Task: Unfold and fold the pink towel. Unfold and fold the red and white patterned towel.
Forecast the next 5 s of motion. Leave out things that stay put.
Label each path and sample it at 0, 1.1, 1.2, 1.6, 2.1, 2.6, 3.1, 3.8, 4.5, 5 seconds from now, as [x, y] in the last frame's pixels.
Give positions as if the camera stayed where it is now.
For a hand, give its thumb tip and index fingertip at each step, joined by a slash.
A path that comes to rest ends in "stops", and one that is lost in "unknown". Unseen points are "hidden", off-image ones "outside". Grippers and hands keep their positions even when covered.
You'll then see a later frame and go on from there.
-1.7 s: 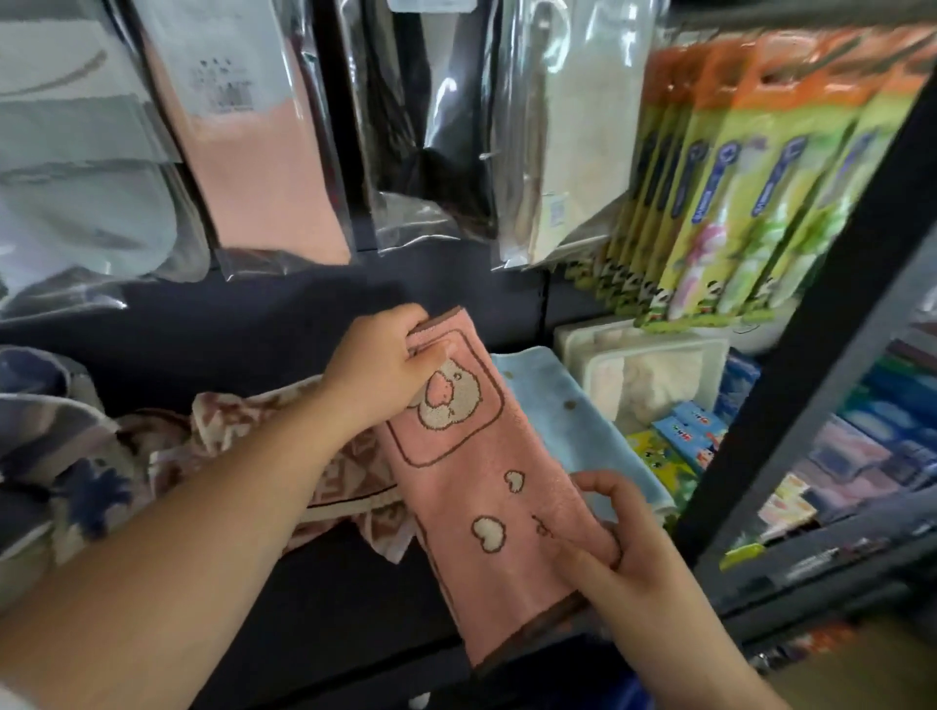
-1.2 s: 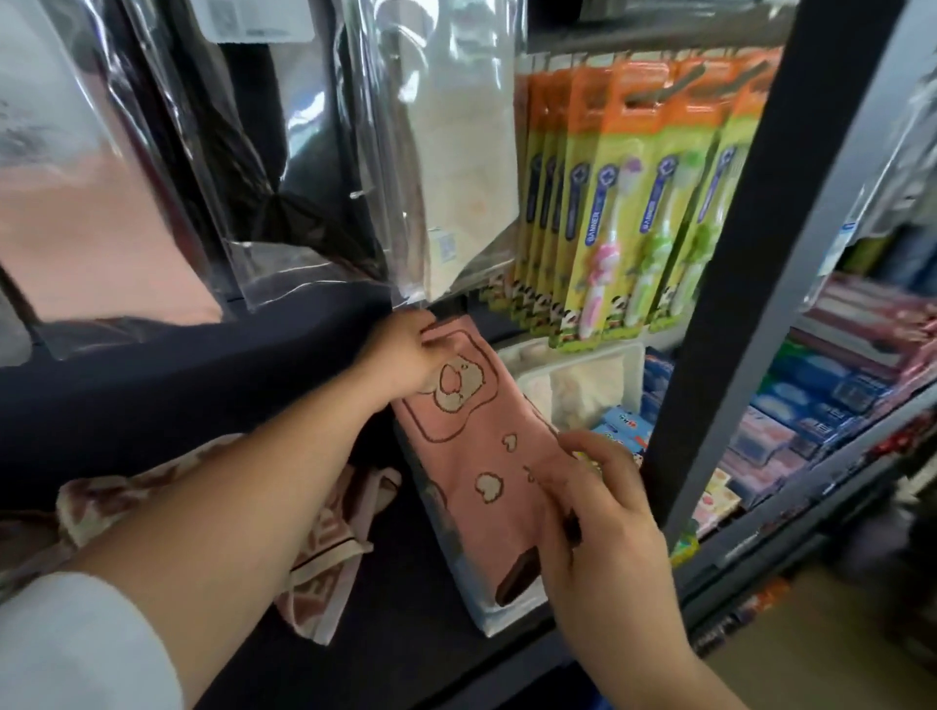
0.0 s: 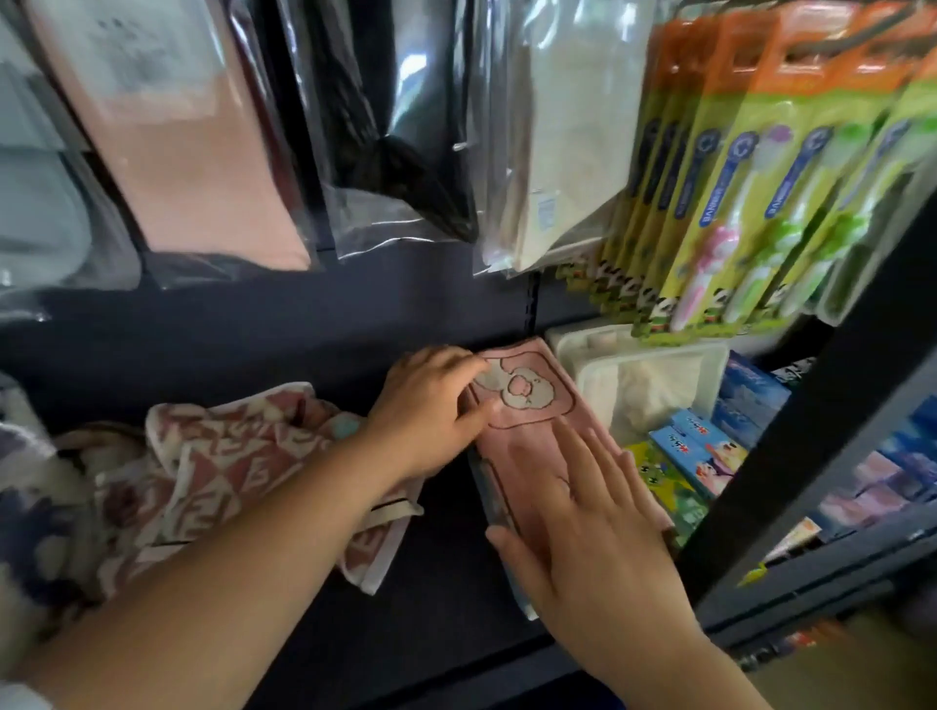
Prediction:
red and white patterned towel: [220, 461] [231, 536] [228, 547] outside [332, 619] [326, 556] [176, 620] [157, 602] [157, 605] [146, 613]
left hand: [499, 398]/[488, 366] [160, 530]/[180, 498] [119, 506]/[137, 479] [204, 510]/[187, 549] [210, 564]/[203, 554] outside outside outside outside outside
right hand: [497, 524]/[522, 452] [293, 453]/[257, 501] [311, 433]/[241, 499] [133, 652]/[181, 466] [488, 397]/[458, 441] [549, 397]/[534, 422] [361, 295]/[359, 320] [168, 582]/[185, 479] [175, 604]/[204, 482] [168, 606]/[190, 485]

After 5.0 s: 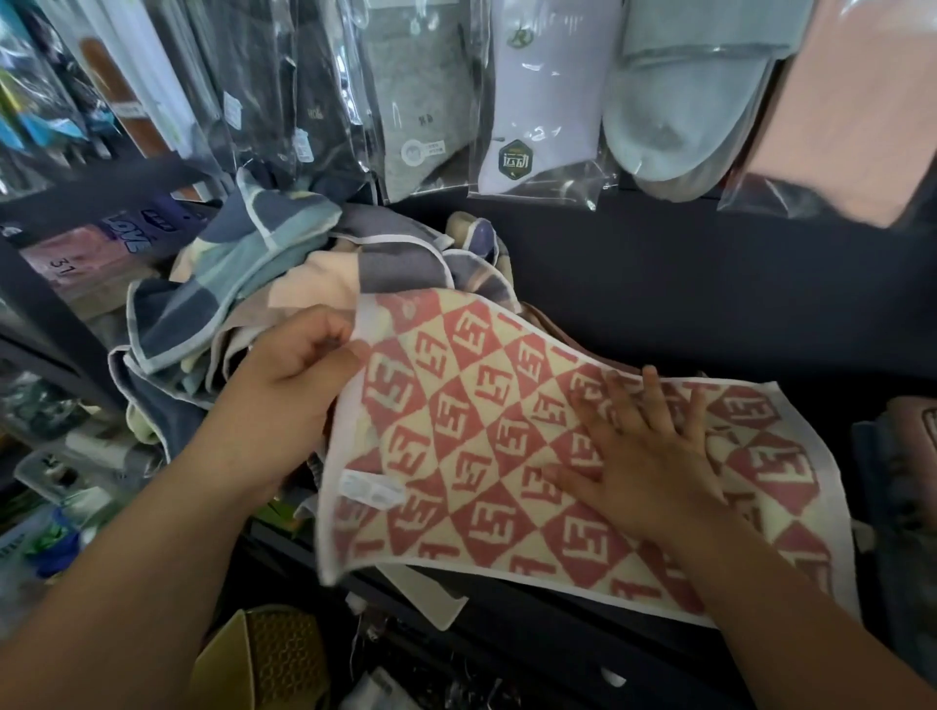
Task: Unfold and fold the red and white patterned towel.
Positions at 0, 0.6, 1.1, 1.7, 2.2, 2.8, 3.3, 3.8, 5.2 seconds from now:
red and white patterned towel: [556, 461] [687, 509] [674, 520] [655, 515] [658, 525] [684, 510] [655, 505] [651, 497] [678, 488]
left hand: [358, 340]/[368, 366] [699, 363]/[690, 383] [689, 405]/[721, 394] [734, 395]/[724, 382] [726, 405]/[708, 407] [738, 368]/[719, 372] [722, 368]/[708, 361] [596, 462]/[557, 423] [599, 385]/[595, 370]
right hand: [549, 463]/[577, 381] [803, 492]/[710, 468] [769, 560]/[745, 569] [774, 606]/[782, 538] [784, 610]/[772, 535] [935, 646]/[884, 590] [706, 553]/[740, 494] [672, 564]/[699, 515] [601, 569]/[629, 489]

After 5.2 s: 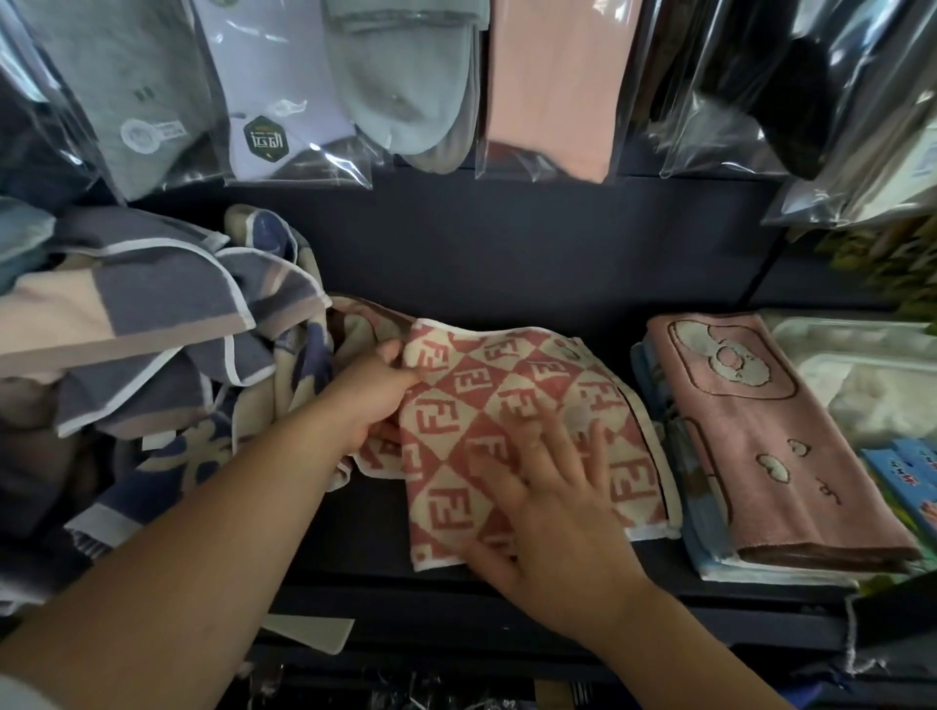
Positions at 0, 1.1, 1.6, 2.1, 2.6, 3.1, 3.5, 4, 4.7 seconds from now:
red and white patterned towel: [512, 439] [454, 426] [467, 476] [523, 498] [523, 505] [509, 493] [538, 486] [781, 443] [784, 403]
left hand: [430, 361]/[427, 348] [354, 288]/[374, 300] [427, 289]/[414, 325] [551, 334]/[518, 363] [548, 403]/[514, 346] [508, 370]/[488, 372] [496, 352]/[486, 348] [703, 293]/[684, 282] [738, 316]/[713, 310]
right hand: [454, 538]/[470, 453] [396, 555]/[355, 513] [461, 567]/[460, 575] [548, 571]/[561, 589] [550, 542]/[584, 546] [537, 528]/[558, 489] [596, 527]/[613, 528] [859, 517]/[870, 513] [785, 491]/[785, 458]

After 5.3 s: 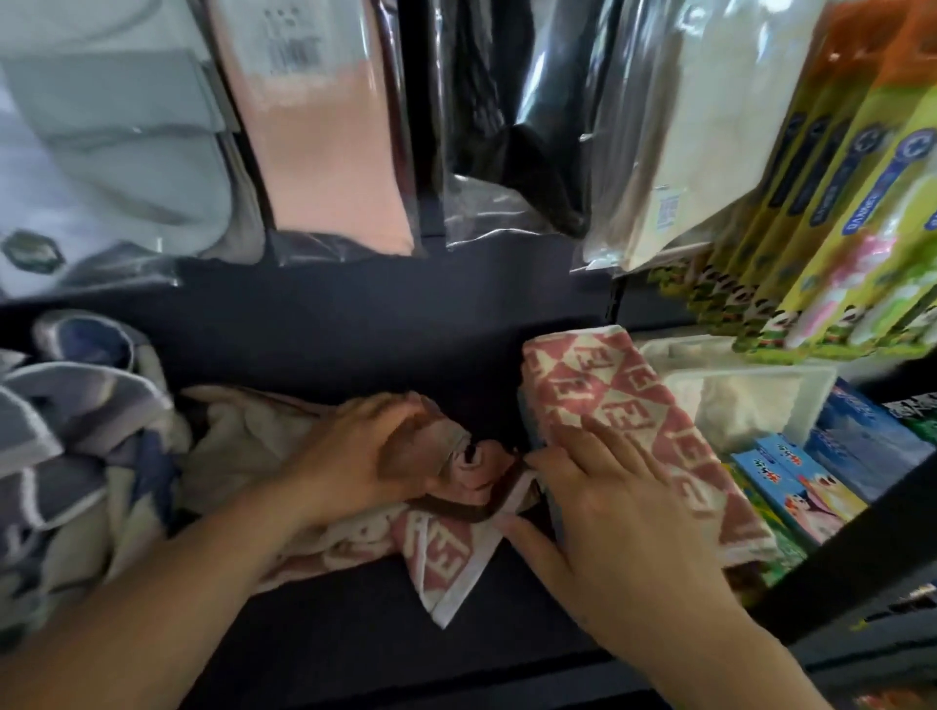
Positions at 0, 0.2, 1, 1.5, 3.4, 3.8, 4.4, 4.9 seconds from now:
pink duck towel with brown trim: [381, 457] [331, 469] [310, 496] [328, 572] hidden hidden hidden [125, 648]
left hand: [439, 481]/[426, 415] [379, 511]/[380, 441] [343, 495]/[341, 450] [348, 574]/[342, 510] unknown
right hand: [510, 515]/[537, 469] [423, 538]/[434, 473] [483, 389]/[465, 405] [487, 534]/[482, 461] unknown

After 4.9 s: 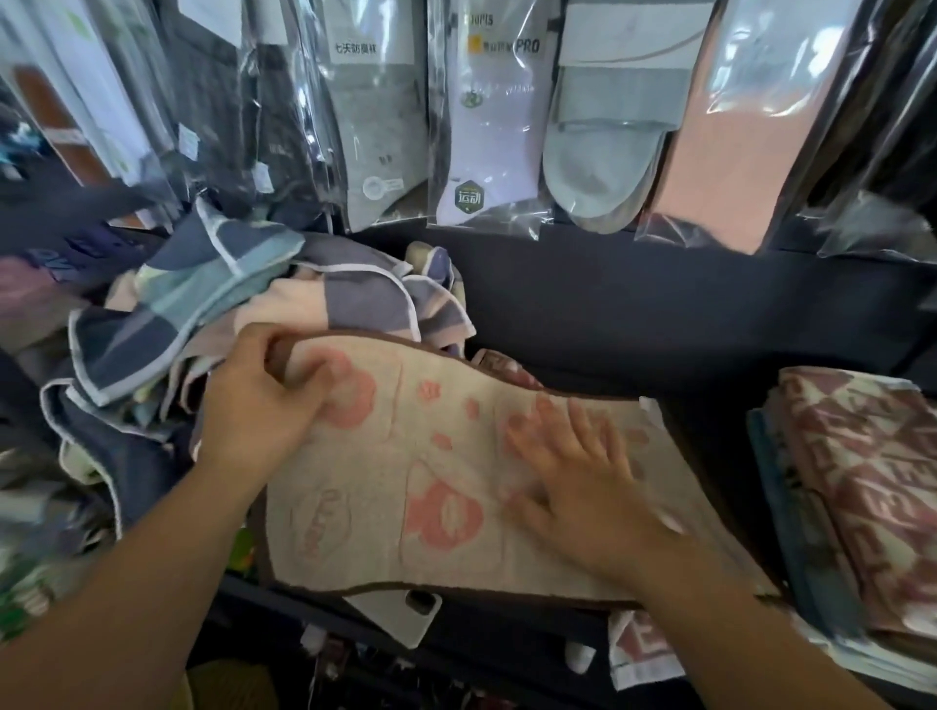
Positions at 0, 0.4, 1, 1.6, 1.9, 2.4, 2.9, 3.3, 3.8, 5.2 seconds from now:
pink duck towel with brown trim: [490, 476] [478, 472] [468, 481] [575, 477] [600, 496] [591, 498] [613, 506] [607, 510] [599, 491] [621, 475]
left hand: [339, 364]/[299, 343] [279, 426]/[295, 429] [315, 416]/[341, 382] [616, 361]/[635, 334] [680, 423]/[664, 415] [609, 391]/[592, 375] [637, 386]/[635, 387] [643, 403]/[638, 378] [531, 467]/[504, 425] [510, 386]/[514, 395]
right hand: [503, 485]/[503, 413] [494, 478]/[499, 417] [466, 487]/[486, 412] [710, 452]/[678, 432] [686, 511]/[733, 472] [702, 534]/[707, 518] [724, 566]/[754, 582] [720, 600]/[728, 589] [565, 552]/[576, 467] [558, 553]/[566, 540]

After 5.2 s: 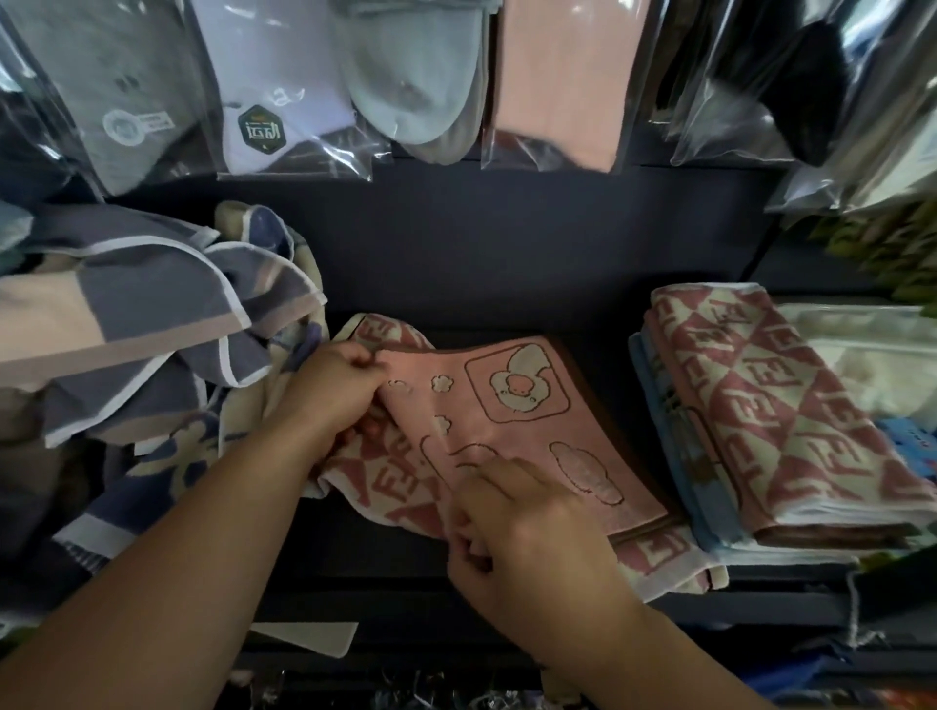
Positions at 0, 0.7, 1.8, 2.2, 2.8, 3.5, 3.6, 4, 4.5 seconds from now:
pink duck towel with brown trim: [512, 436] [567, 449] [558, 431] [596, 408] [687, 449] [588, 472] [518, 486] [484, 513] [480, 501]
left hand: [384, 361]/[391, 370] [562, 318]/[549, 334] [514, 358]/[507, 340] [579, 298]/[605, 248] [621, 276]/[639, 247] [479, 314]/[485, 289] [422, 357]/[419, 339] [406, 439]/[386, 403] [416, 396]/[413, 384]
right hand: [453, 546]/[460, 530] [634, 500]/[634, 498] [590, 531]/[552, 461] [608, 471]/[716, 354] [752, 558]/[750, 473] [683, 518]/[684, 490] [630, 513]/[610, 488] [557, 538]/[602, 540] [548, 546]/[584, 520]

